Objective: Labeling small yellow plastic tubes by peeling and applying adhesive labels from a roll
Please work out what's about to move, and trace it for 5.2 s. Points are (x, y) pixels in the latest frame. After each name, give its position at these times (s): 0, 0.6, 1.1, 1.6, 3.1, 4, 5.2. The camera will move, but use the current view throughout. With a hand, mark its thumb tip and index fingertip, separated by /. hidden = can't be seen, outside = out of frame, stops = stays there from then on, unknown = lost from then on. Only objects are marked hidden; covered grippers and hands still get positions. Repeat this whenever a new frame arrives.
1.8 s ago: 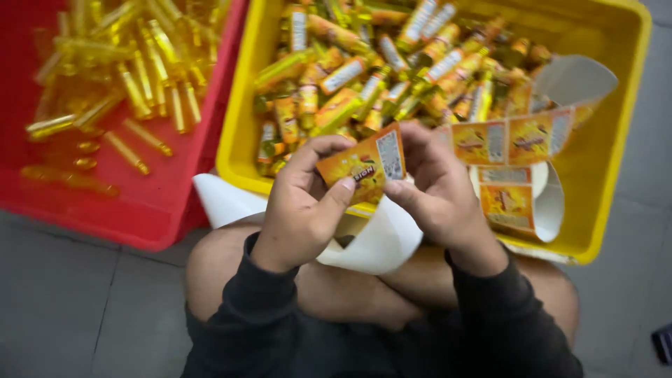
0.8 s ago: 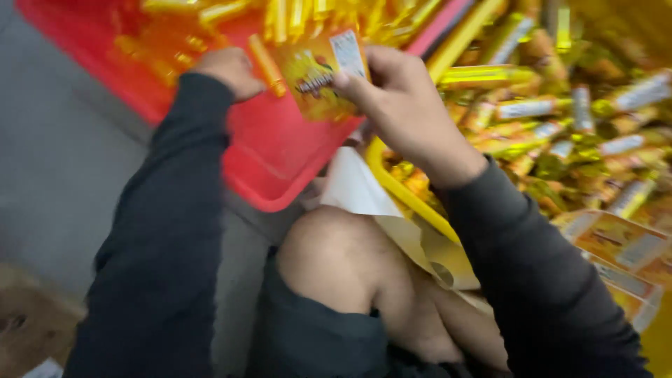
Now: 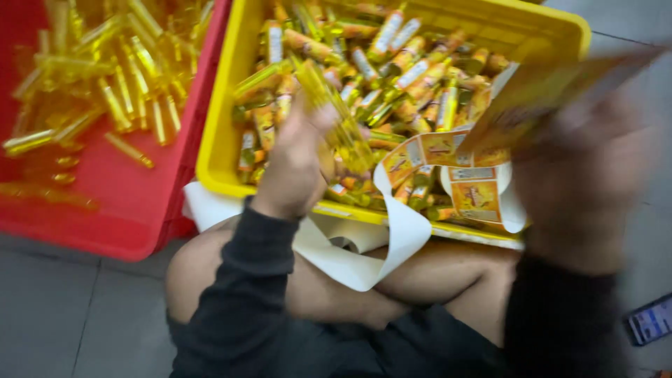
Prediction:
orange Passion label: (546, 100) (418, 142) (430, 134) (433, 131) (424, 130) (416, 131) (406, 132)
yellow plastic tube: (334, 116) (386, 96) (394, 102) (411, 106) (409, 114) (408, 117) (399, 119)
left hand: (332, 110)/(335, 71) (378, 115)/(380, 88) (392, 118)/(392, 93) (411, 125)/(418, 99) (420, 152)/(418, 113) (420, 144)/(416, 121) (413, 130)/(404, 118)
right hand: (560, 121)/(567, 84) (427, 145)/(427, 135) (435, 130)/(439, 127) (435, 126)/(440, 124) (450, 121)/(436, 132) (439, 120)/(428, 137) (428, 122)/(421, 141)

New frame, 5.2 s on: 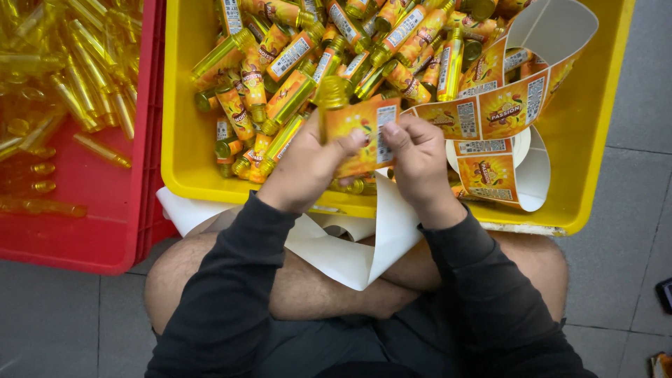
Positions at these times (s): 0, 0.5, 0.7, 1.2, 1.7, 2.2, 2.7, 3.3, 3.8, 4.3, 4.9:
orange Passion label: (361, 136) (358, 136) (361, 134) (357, 138) (354, 141) (353, 141) (353, 139) (353, 141) (360, 129) (350, 138) (349, 128)
left hand: (362, 136)/(357, 120) (354, 130)/(354, 121) (364, 138)/(359, 118) (351, 126)/(354, 128) (331, 104)/(361, 107) (330, 104)/(358, 115) (341, 116)/(351, 112) (334, 105)/(359, 113) (367, 147)/(364, 114) (344, 123)/(350, 119) (350, 159)/(351, 123)
right hand: (388, 122)/(383, 144) (382, 125)/(375, 143) (388, 121)/(382, 140) (384, 125)/(377, 146) (375, 132)/(370, 152) (374, 131)/(366, 151) (374, 133)/(368, 151) (371, 135)/(366, 154) (385, 121)/(376, 143) (368, 133)/(364, 156) (373, 127)/(366, 151)

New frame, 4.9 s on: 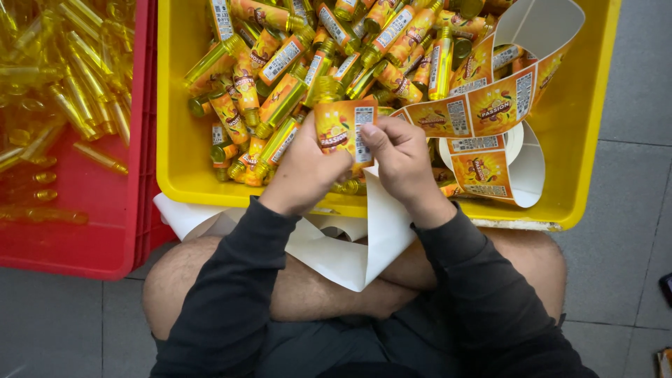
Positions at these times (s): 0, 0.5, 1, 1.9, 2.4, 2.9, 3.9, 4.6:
orange Passion label: (345, 129) (348, 118) (357, 120) (371, 116) (369, 116) (369, 118) (365, 127) (364, 138)
yellow plastic tube: (331, 128) (333, 122) (332, 120) (362, 119) (361, 119) (362, 121) (357, 128) (357, 135)
left hand: (347, 160)/(347, 124) (345, 135)/(344, 117) (344, 135)/(334, 103) (358, 139)/(335, 121) (360, 140)/(337, 120) (356, 137)/(335, 111) (354, 132)/(332, 108) (338, 130)/(340, 110)
right hand: (368, 128)/(363, 152) (359, 136)/(354, 142) (355, 141)/(374, 106) (371, 133)/(395, 88) (377, 134)/(390, 92) (374, 135)/(394, 99) (379, 132)/(383, 110) (394, 127)/(386, 117)

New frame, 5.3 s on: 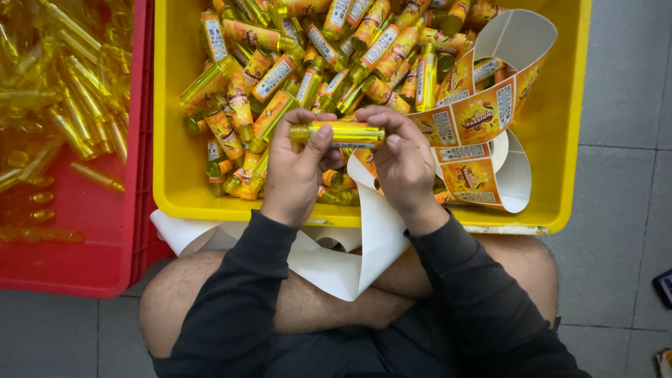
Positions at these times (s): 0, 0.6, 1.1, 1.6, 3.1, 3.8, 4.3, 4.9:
orange Passion label: (349, 139) (338, 121) (318, 99) stops
yellow plastic tube: (338, 133) (329, 124) (319, 102) stops
orange Passion label: (364, 160) (364, 160) (364, 160) (380, 152) (394, 109) (378, 100) (386, 107) (425, 109)
label roll with trailing backing strip: (468, 151) (468, 151) (468, 151) (477, 151) (462, 129) (456, 122) (464, 127) (474, 135)
left hand: (324, 128)/(313, 119) (309, 119)/(301, 107) (309, 132)/(292, 84) (365, 157)/(354, 146) (336, 174)/(357, 117) (354, 147)/(355, 144) (347, 140)/(342, 152) (332, 135)/(328, 142)
right hand: (390, 137)/(372, 121) (393, 120)/(371, 105) (388, 125)/(386, 116) (416, 117)/(422, 111) (373, 146)/(367, 154) (373, 132)/(373, 133) (393, 119)/(386, 132) (456, 102)/(451, 114)

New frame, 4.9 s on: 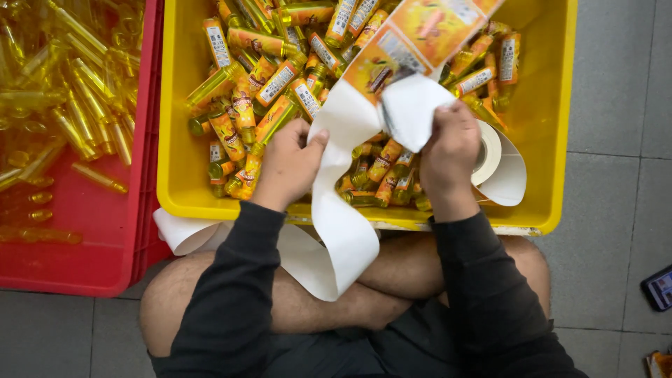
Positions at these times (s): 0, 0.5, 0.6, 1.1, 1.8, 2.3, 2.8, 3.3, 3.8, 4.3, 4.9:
orange Passion label: (414, 109) (347, 152) (321, 127) (137, 145) (258, 159) (385, 212) (410, 209) (419, 196) (363, 159) (367, 165) (350, 155)
yellow plastic tube: (100, 177) (100, 177) (100, 177) (100, 177) (101, 157) (327, 204) (350, 195) (370, 193) (328, 167) (334, 169) (328, 165)
black smartphone: (658, 289) (658, 289) (658, 289) (658, 289) (658, 289) (658, 289) (658, 289) (658, 289) (658, 289) outside outside
left hand: (324, 137)/(321, 143) (381, 189)/(354, 126) (329, 164)/(303, 123) (108, 195)/(82, 168) (123, 160)/(109, 153) (367, 222)/(344, 205) (384, 209)/(359, 198) (395, 211)/(378, 194) (358, 176)/(339, 165) (365, 178)/(342, 170) (352, 172)/(329, 163)
right hand: (443, 104)/(438, 115) (340, 157)/(354, 132) (317, 183)/(325, 138) (151, 137)/(155, 146) (268, 156)/(270, 161) (397, 220)/(396, 221) (448, 211)/(441, 206) (457, 197)/(450, 189) outside outside (641, 276)/outside

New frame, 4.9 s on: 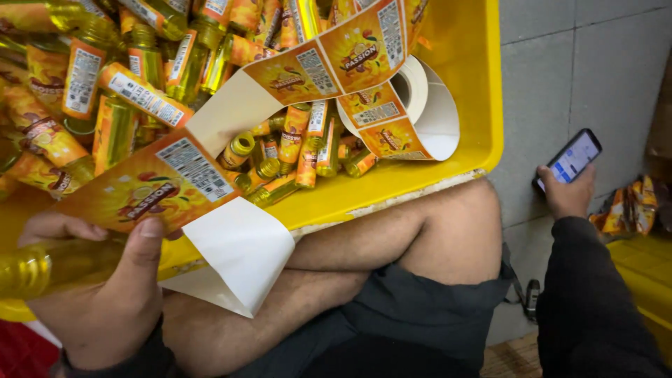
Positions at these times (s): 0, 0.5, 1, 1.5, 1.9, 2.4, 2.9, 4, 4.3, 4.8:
orange Passion label: (150, 189) (157, 189) (148, 183) (169, 182) (142, 188) (159, 182) (164, 182) (166, 183) (168, 191) (162, 189)
yellow plastic tube: (68, 265) (64, 264) (52, 261) (77, 250) (60, 244) (45, 206) (66, 194) (80, 196) (55, 202) (62, 204)
black smartphone: (569, 161) (573, 165) (574, 162) (552, 186) (512, 230) stops
left hand: (148, 227)/(91, 240) (151, 223)/(95, 235) (144, 217)/(92, 231) (162, 218)/(109, 222) (144, 228)/(99, 223) (111, 230)/(43, 185) (92, 214)/(67, 156) (90, 210)/(94, 153) (72, 212)/(79, 155) (81, 217)/(85, 155)
right hand: (546, 170)/(579, 164) (549, 172)/(600, 162) (551, 168)/(615, 161) (554, 106)/(591, 76) (155, 195)/(171, 187) (155, 177)/(152, 163) (148, 178)/(160, 162) (148, 177)/(163, 163) (149, 184)/(164, 168) (146, 184)/(156, 170)

